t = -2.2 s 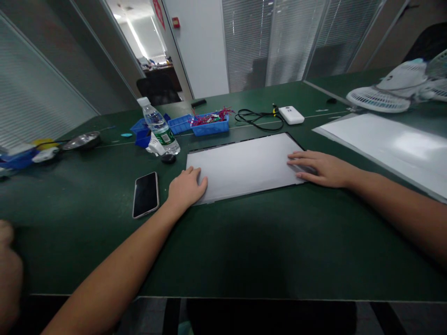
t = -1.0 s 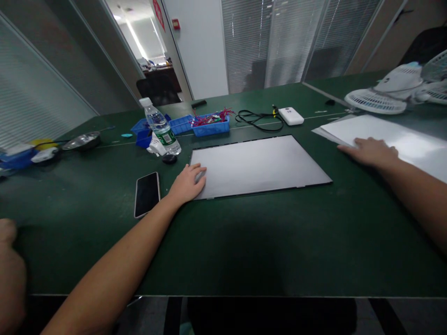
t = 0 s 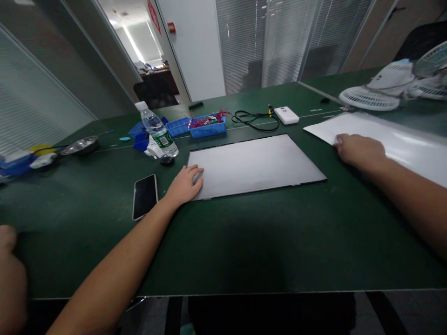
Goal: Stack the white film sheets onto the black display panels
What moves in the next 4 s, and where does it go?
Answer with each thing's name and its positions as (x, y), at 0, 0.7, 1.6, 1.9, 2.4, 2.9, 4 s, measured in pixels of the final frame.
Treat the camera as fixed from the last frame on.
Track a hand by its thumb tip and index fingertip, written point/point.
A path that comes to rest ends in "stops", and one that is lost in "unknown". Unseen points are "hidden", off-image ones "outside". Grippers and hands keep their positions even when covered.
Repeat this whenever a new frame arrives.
glossy white film sheet: (388, 146) (383, 147) (387, 143) (395, 144) (388, 146) (377, 150) (293, 166)
right hand: (334, 142)/(338, 141) (326, 142)/(337, 136) (340, 132)/(342, 124) (322, 143)/(339, 139) (323, 142)/(345, 138) (323, 144)/(335, 141) (269, 189)/(259, 178)

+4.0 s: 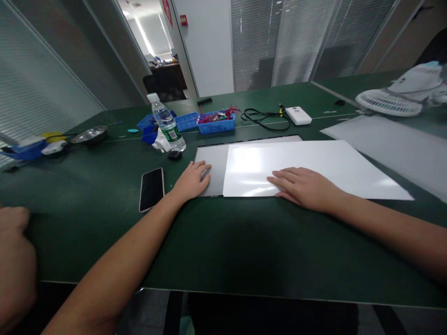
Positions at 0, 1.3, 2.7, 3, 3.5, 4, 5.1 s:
glossy white film sheet: (307, 168) (275, 165) (259, 165) stops
translucent white film sheet: (402, 149) (402, 149) (402, 149) (402, 149) (402, 149) (402, 149) (410, 154)
left hand: (210, 175)/(210, 167) (212, 173)/(210, 166) (201, 176)/(207, 167) (221, 184)/(220, 170) (224, 198)/(221, 171) (223, 199)/(222, 172) (220, 192)/(219, 171)
right hand: (279, 190)/(269, 178) (284, 193)/(271, 180) (299, 177)/(289, 169) (298, 185)/(285, 174) (297, 187)/(285, 177) (319, 157)/(313, 150) (340, 146)/(356, 143)

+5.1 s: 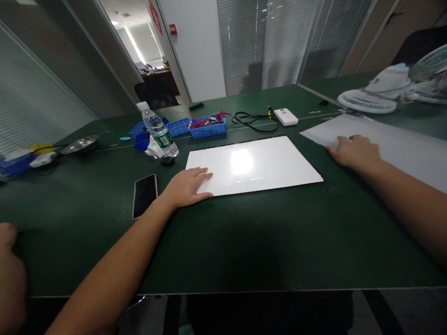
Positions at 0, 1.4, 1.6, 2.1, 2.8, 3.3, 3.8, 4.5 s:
translucent white film sheet: (384, 149) (302, 153) (299, 158) (293, 160) (263, 164) (251, 166) stops
left hand: (212, 194)/(211, 174) (201, 177)/(196, 167) (201, 177)/(196, 168) (201, 177)/(196, 168) (203, 175)/(200, 169) (201, 179)/(197, 166) (199, 179)/(199, 167) (199, 179)/(201, 168)
right hand: (324, 144)/(339, 141) (291, 164)/(287, 149) (278, 182)/(268, 170) (291, 162)/(293, 165) (292, 158)/(292, 160) (280, 175)/(272, 170) (298, 157)/(293, 150) (333, 145)/(340, 141)

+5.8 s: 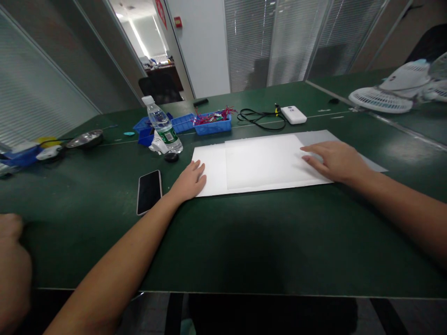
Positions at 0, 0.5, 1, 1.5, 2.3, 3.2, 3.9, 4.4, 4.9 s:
translucent white film sheet: (297, 161) (269, 163) (262, 164) (255, 164) (255, 165) (259, 159) (260, 159) (258, 158) (256, 159)
left hand: (205, 176)/(204, 166) (209, 175)/(205, 165) (202, 178)/(204, 163) (204, 177)/(205, 165) (205, 176)/(205, 165) (205, 175)/(205, 165) (204, 174)/(204, 164) (227, 196)/(235, 181) (227, 187)/(230, 186)
right hand: (303, 161)/(297, 154) (289, 174)/(279, 168) (303, 157)/(299, 159) (299, 162)/(292, 162) (305, 154)/(307, 149) (335, 138)/(321, 134) (319, 156)/(319, 138) (319, 156)/(323, 143) (316, 158)/(320, 147)

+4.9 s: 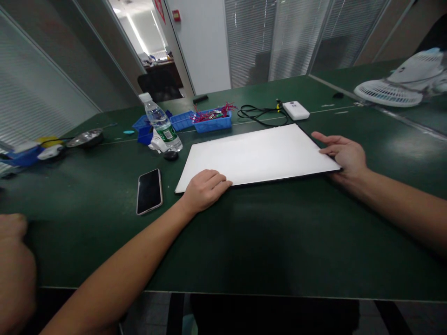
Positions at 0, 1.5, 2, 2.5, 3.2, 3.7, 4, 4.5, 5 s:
black display panel: (256, 159) (414, 187) (400, 172) (392, 168) (401, 182) (363, 187) (302, 195) (273, 176) (268, 171)
translucent white film sheet: (256, 156) (419, 179) (408, 160) (399, 154) (422, 164) (414, 144) (412, 145) (410, 147) (419, 145)
left hand: (226, 186)/(230, 185) (351, 172)/(345, 175) (362, 160)/(367, 156) (360, 166)/(358, 170) (354, 167)/(356, 167) (311, 178)/(316, 174) (242, 190)/(257, 183) (248, 207)/(246, 199) (249, 204)/(247, 176)

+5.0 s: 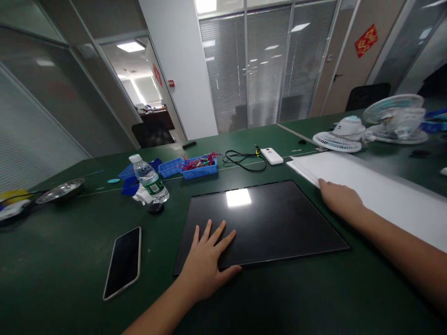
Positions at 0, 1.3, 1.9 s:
black display panel: (255, 221) (241, 215) (241, 215)
translucent white film sheet: (374, 189) (360, 183) (264, 209)
left hand: (239, 268)/(235, 231) (229, 252)/(226, 225) (231, 256)/(234, 242)
right hand: (326, 189)/(322, 187) (333, 183)/(329, 175) (285, 226)/(269, 223)

